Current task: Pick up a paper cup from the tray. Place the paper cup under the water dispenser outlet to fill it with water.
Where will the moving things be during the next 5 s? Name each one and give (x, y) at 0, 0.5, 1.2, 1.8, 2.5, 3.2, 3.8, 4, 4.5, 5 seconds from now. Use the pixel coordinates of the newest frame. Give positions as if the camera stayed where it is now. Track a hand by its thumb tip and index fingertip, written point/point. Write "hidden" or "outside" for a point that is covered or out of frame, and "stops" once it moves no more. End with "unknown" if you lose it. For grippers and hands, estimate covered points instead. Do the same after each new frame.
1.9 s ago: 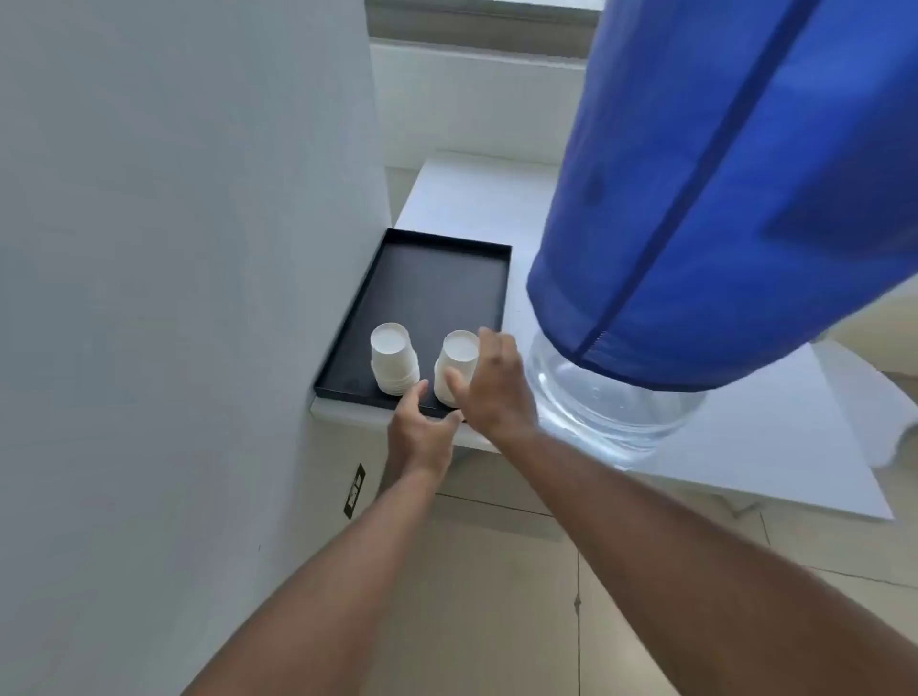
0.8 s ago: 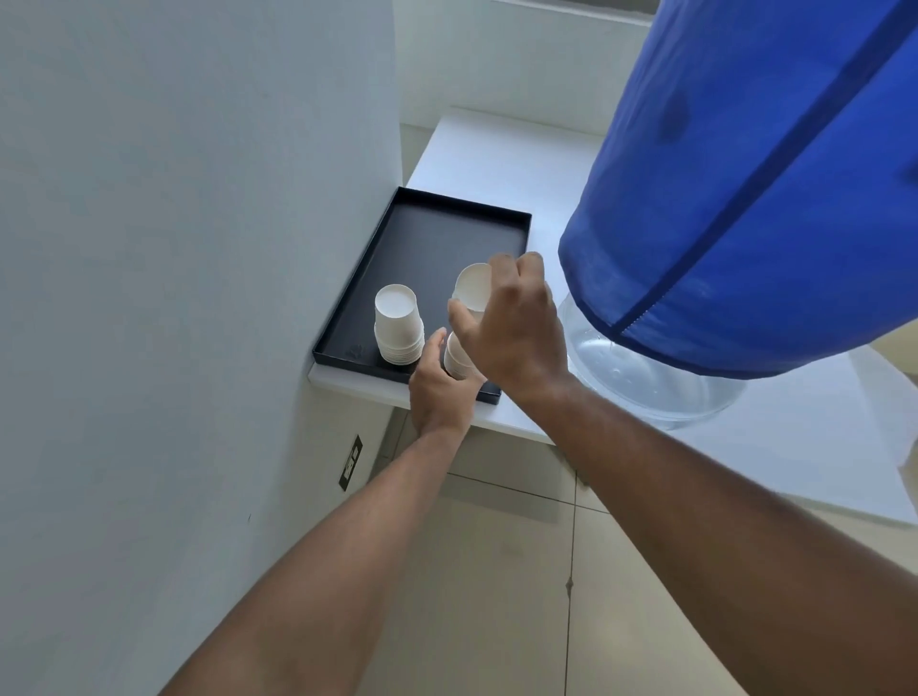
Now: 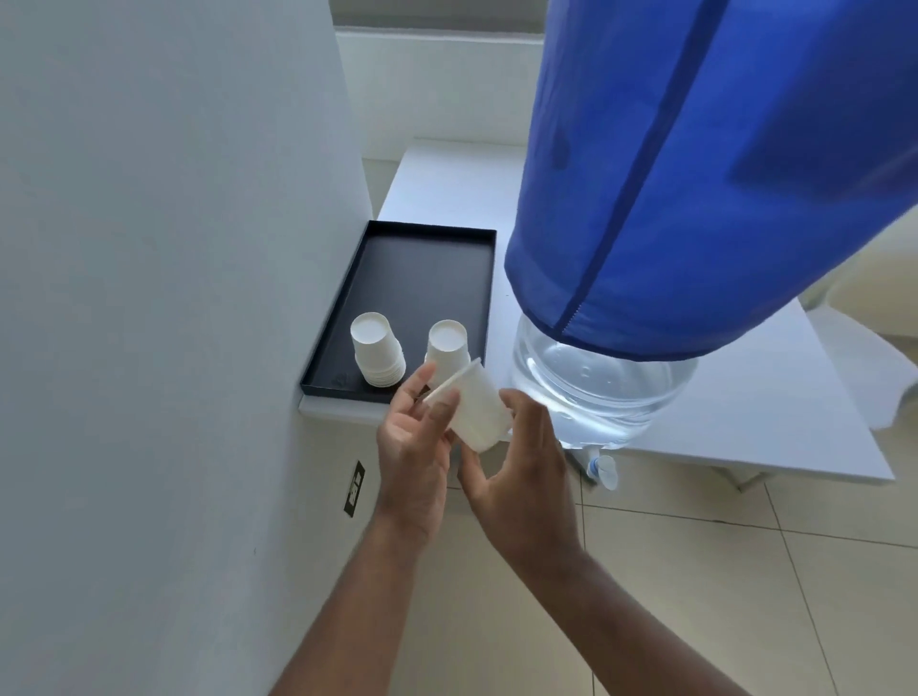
white paper cup: (472, 406) (550, 488) (607, 497) (608, 487) (602, 487) stops
left hand: (454, 389)/(440, 366) (530, 467)/(521, 429) (584, 486)/(596, 458) (599, 495)/(606, 467) (595, 457)/(604, 457) stops
right hand: (456, 444)/(501, 399) (515, 502)/(571, 448) (587, 516)/(621, 480) (586, 502)/(619, 467) (585, 504)/(616, 470) (576, 504)/(608, 471) stops

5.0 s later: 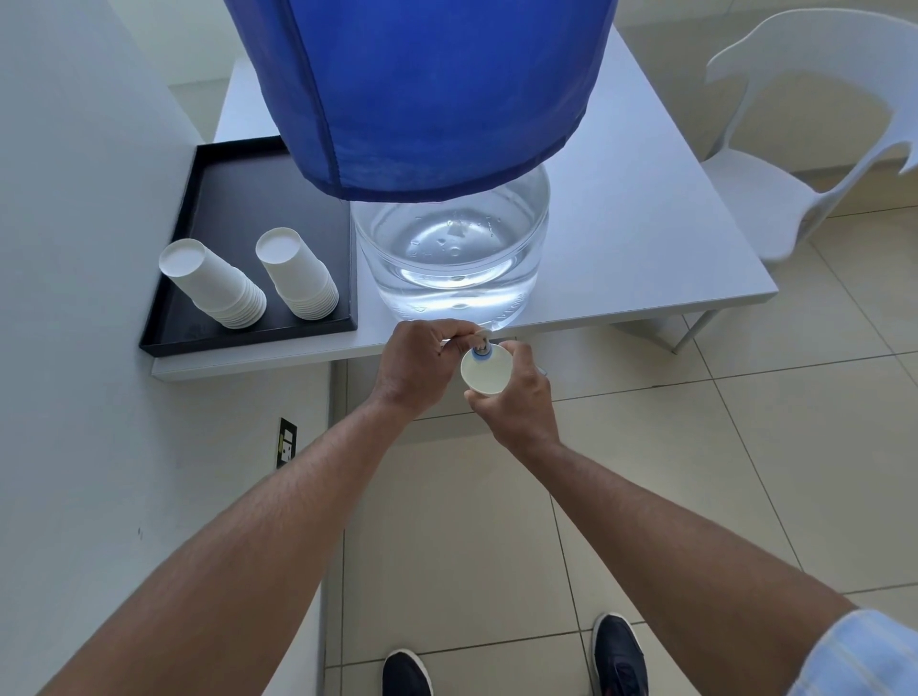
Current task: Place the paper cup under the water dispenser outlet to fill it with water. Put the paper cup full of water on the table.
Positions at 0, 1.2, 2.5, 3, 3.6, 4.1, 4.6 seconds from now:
white paper cup: (486, 370) (487, 374) (490, 384) (531, 383) (604, 300) (591, 269) (589, 263)
left hand: (475, 336)/(481, 331) (479, 338)/(484, 331) (479, 355)/(486, 350) (476, 367)/(484, 347) stops
right hand: (470, 393)/(498, 352) (470, 397)/(498, 354) (471, 403)/(500, 363) (509, 402)/(542, 362) (575, 318)/(618, 284) (565, 285)/(610, 253) (562, 281)/(606, 247)

